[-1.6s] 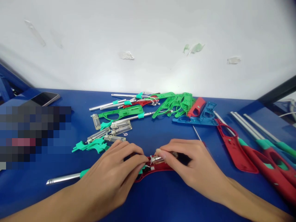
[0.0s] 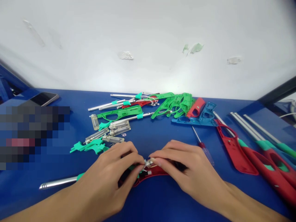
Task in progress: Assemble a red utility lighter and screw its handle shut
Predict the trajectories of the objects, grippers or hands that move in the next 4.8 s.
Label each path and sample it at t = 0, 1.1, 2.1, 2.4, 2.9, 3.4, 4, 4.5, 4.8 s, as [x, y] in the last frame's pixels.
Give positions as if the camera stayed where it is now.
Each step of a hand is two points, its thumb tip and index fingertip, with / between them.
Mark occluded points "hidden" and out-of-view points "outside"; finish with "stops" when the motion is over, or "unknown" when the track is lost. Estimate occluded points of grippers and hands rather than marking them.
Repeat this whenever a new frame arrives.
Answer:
red lighter body with metal nozzle: [135, 173] [139, 177] [142, 182] [143, 179] [143, 179] [144, 180] stops
clear fuel tank: [154, 163] [163, 155] [159, 153] [161, 154] [162, 158] [163, 161] [163, 160] [160, 161] [158, 164]
left hand: [140, 161]/[148, 167] [133, 161]/[150, 175] [144, 165]/[146, 178] [143, 156]/[147, 164] [144, 159]/[153, 162] [148, 162]/[153, 169] stops
right hand: [154, 156]/[148, 161] [164, 144]/[160, 153] [166, 150]/[160, 151] [167, 149]/[160, 152] [164, 149]/[159, 156] [163, 150]/[160, 162] [163, 149]/[161, 160] [164, 154]/[159, 158] [165, 157]/[158, 164]

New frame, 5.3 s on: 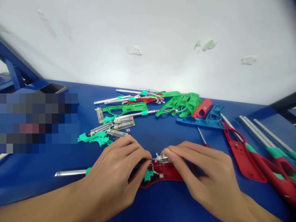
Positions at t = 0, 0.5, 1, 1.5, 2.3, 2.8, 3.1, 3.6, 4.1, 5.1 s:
red lighter body with metal nozzle: [148, 175] [149, 178] [149, 178] [149, 179] [149, 171] [149, 168] [149, 168] [149, 168] [149, 166] [151, 165]
clear fuel tank: [165, 158] [161, 160] [161, 159] [161, 159] [172, 154] [172, 159] [168, 160] [166, 162] [170, 159] [177, 163]
left hand: [148, 158]/[153, 165] [149, 160]/[152, 168] [148, 160]/[153, 167] [146, 160]/[153, 165] [152, 172]/[163, 153] [153, 167]/[159, 159] [152, 168]/[158, 162] [153, 171]/[157, 167] [152, 170]/[159, 164] [152, 165]/[162, 166]
right hand: [171, 152]/[165, 158] [172, 155]/[162, 159] [172, 153]/[160, 156] [168, 150]/[159, 156] [166, 150]/[164, 156] [166, 155]/[163, 161] [166, 160]/[162, 161] [171, 163]/[162, 167] [171, 155]/[163, 154] [183, 130]/[180, 119]

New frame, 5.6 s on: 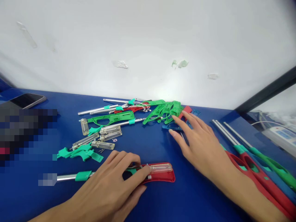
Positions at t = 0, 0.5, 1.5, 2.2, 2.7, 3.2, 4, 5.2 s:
red lighter body with metal nozzle: [136, 173] [136, 175] [138, 177] [136, 178] [155, 175] [134, 175] stops
red handle cover half: [185, 113] [182, 116] [194, 117] [183, 192] [115, 197] [105, 191] [154, 140] [167, 142]
left hand: [138, 175]/[152, 171] [139, 176]/[152, 174] [137, 181]/[151, 159] [133, 174]/[137, 165] [132, 180]/[147, 171] [148, 179]/[145, 157] [113, 133]/[122, 128] [129, 181]/[141, 164]
right hand: [172, 131]/[173, 118] [180, 127]/[173, 122] [208, 106]/[205, 105] [219, 220]/[196, 181] [151, 213]/[142, 172] [152, 183]/[145, 162] [172, 133]/[163, 137] [171, 155]/[168, 145]

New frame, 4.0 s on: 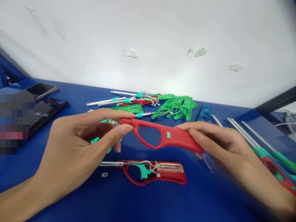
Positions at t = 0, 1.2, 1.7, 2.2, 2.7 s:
red lighter body with metal nozzle: [140, 171] [141, 168] [145, 171] [145, 169] [145, 168]
red handle cover half: [164, 135] [173, 136] [156, 149] stops
left hand: [122, 125]/[132, 119] [137, 174]/[149, 159] [136, 173]/[152, 170] [142, 170]/[150, 168] [143, 168]/[149, 167]
right hand: [186, 129]/[176, 132] [182, 152]/[178, 141] [171, 156]/[166, 150] stops

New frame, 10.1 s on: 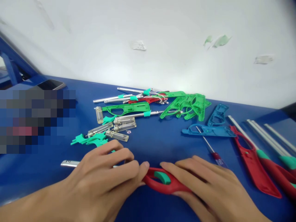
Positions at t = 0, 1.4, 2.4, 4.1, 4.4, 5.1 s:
red lighter body with metal nozzle: [155, 178] [162, 165] [160, 179] [150, 179] [152, 179] [158, 172]
red handle cover half: [170, 181] [176, 164] [173, 181] [158, 180] [156, 179] [182, 174]
left hand: [136, 171]/[147, 171] [144, 164]/[145, 153] [138, 174]/[146, 166] [147, 190]/[148, 172] [151, 190]/[149, 174] [140, 174]/[148, 163]
right hand: [181, 186]/[164, 168] [195, 169]/[177, 160] [178, 186]/[169, 170] unknown

